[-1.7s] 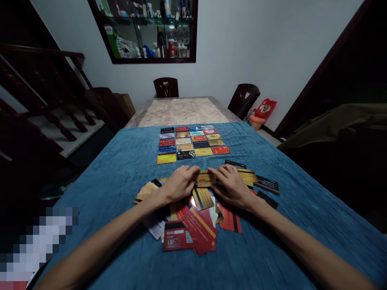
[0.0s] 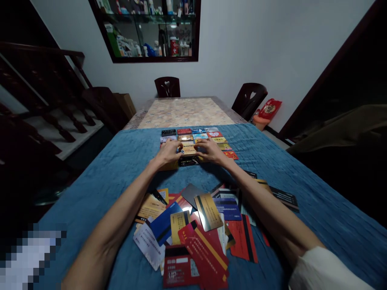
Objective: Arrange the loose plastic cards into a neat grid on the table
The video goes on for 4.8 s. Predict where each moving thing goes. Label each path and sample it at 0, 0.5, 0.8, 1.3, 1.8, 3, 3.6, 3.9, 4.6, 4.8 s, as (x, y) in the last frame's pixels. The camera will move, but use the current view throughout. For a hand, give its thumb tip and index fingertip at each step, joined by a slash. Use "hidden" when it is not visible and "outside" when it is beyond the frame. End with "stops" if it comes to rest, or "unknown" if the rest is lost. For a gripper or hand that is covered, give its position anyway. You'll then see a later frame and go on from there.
gold card with black stripe: (208, 212) (208, 212) (208, 212) (208, 212) (208, 212) (208, 212) (208, 212) (208, 211) (206, 200) (206, 199)
left hand: (182, 154)/(182, 149) (182, 156)/(183, 153) (182, 156)/(184, 153) (184, 156)/(185, 155) (184, 156)/(185, 154) (186, 150)/(189, 152) (195, 196)/(208, 199) (197, 207)/(212, 209) (200, 207)/(201, 204) (201, 206)/(202, 200)
right hand: (195, 153)/(194, 150) (195, 155)/(194, 152) (194, 155)/(193, 154) (195, 154)/(193, 154) (195, 154)/(193, 155) (203, 156)/(203, 158) (212, 185)/(209, 186) (215, 190)/(212, 192) (206, 218)/(208, 203) (208, 215)/(209, 202)

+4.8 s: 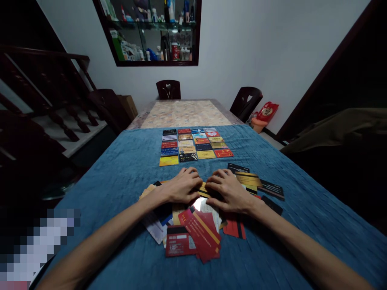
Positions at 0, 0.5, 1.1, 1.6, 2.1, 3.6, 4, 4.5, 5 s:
gold card with black stripe: (204, 190) (204, 187) (203, 178) (203, 177) (204, 176) (205, 169) (201, 159) (192, 140) (187, 135)
left hand: (199, 195)/(200, 190) (199, 190)/(196, 193) (191, 178)/(200, 178) (190, 178)/(202, 170) (190, 178)/(201, 171) (193, 178)/(201, 162) (190, 167)/(198, 153) (183, 147)/(187, 137) (181, 138)/(183, 135)
right hand: (205, 202)/(206, 192) (209, 191)/(207, 191) (212, 181)/(206, 174) (213, 181)/(206, 171) (213, 180)/(206, 169) (214, 175)/(210, 162) (211, 165)/(205, 153) (200, 146)/(198, 137) (194, 138)/(194, 135)

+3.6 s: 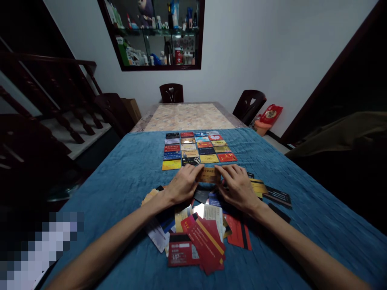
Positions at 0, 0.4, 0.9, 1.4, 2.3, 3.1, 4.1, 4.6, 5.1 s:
gold card with black stripe: (209, 175) (205, 163) (195, 145) (190, 138) stops
left hand: (196, 183)/(205, 166) (194, 172)/(202, 158) (187, 152)/(191, 142) (184, 142)/(186, 139) (183, 143)/(185, 143) (182, 144)/(183, 145) (183, 144)/(184, 145) (183, 154)/(186, 154) (200, 172)/(205, 171)
right hand: (218, 180)/(214, 167) (215, 170)/(209, 158) (203, 150)/(201, 141) (198, 142)/(197, 138) (196, 142)/(194, 141) (196, 143)/(194, 142) (197, 142)/(194, 142) (203, 149)/(201, 149) (215, 168)/(213, 169)

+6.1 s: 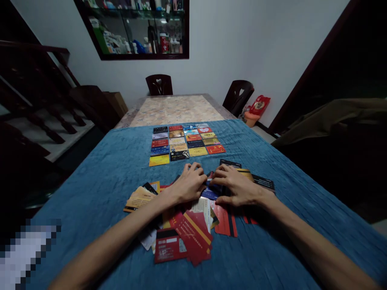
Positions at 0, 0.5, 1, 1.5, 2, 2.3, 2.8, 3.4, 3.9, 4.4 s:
dark blue card with white text: (210, 193) (210, 188) (209, 181) (210, 175) (209, 172) (212, 171) (212, 168) (208, 169) (202, 170) (200, 166)
left hand: (205, 186)/(206, 184) (207, 191)/(204, 186) (205, 182)/(204, 185) (200, 173)/(202, 178) (199, 171)/(203, 174) (200, 169)/(207, 170) (199, 169)/(204, 168) (196, 167)/(202, 162) (193, 166)/(199, 166) (189, 162)/(195, 162)
right hand: (214, 203)/(208, 187) (215, 196)/(208, 185) (213, 181)/(211, 180) (216, 175)/(215, 176) (216, 175)/(215, 176) (213, 175)/(214, 177) (217, 171)/(212, 169) (213, 167)/(209, 166) (209, 170)/(204, 164) (209, 170)/(204, 159)

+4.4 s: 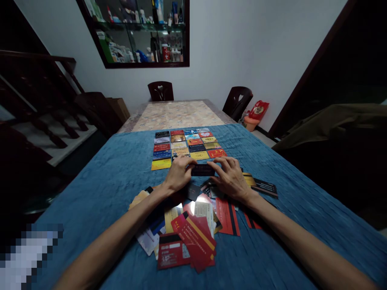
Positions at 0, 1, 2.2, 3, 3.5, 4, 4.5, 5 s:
dark blue card with white text: (203, 170) (196, 168) (160, 153) (160, 154) stops
left hand: (192, 165)/(198, 166) (185, 175)/(193, 160) (155, 159)/(158, 154) (155, 161)/(159, 155) (155, 161)/(159, 156) (154, 159)/(158, 155) (166, 161)/(168, 160) (185, 182)/(186, 184)
right hand: (211, 174)/(206, 163) (204, 174)/(199, 159) (170, 157)/(167, 151) (170, 160)/(167, 153) (169, 160)/(168, 154) (169, 159)/(168, 153) (176, 161)/(175, 159) (191, 173)/(188, 171)

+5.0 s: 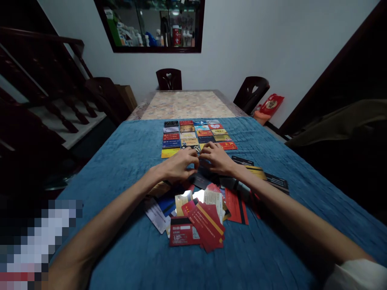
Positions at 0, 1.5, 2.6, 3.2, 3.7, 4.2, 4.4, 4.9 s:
red card with gold stripe: (204, 222) (210, 191) (206, 182) (207, 181) (209, 174) (210, 172) (211, 170) (208, 166)
second red card with gold stripe: (208, 230) (211, 203) stops
red UP card with black stripe: (184, 231) (198, 199) (202, 197) (202, 197) (202, 197) (202, 197) (202, 197) hidden
left hand: (196, 171)/(196, 172) (207, 195)/(207, 181) (199, 187)/(199, 183) (201, 187)/(204, 185) (196, 176)/(199, 182) (196, 175)/(199, 181) (198, 174)/(203, 177) (207, 171)/(211, 168)
right hand: (200, 163)/(197, 160) (211, 184)/(209, 179) (211, 195)/(209, 182) (216, 187)/(210, 183) (218, 174)/(215, 173) (218, 171)/(215, 171) (220, 167)/(216, 168) (216, 167)/(209, 167)

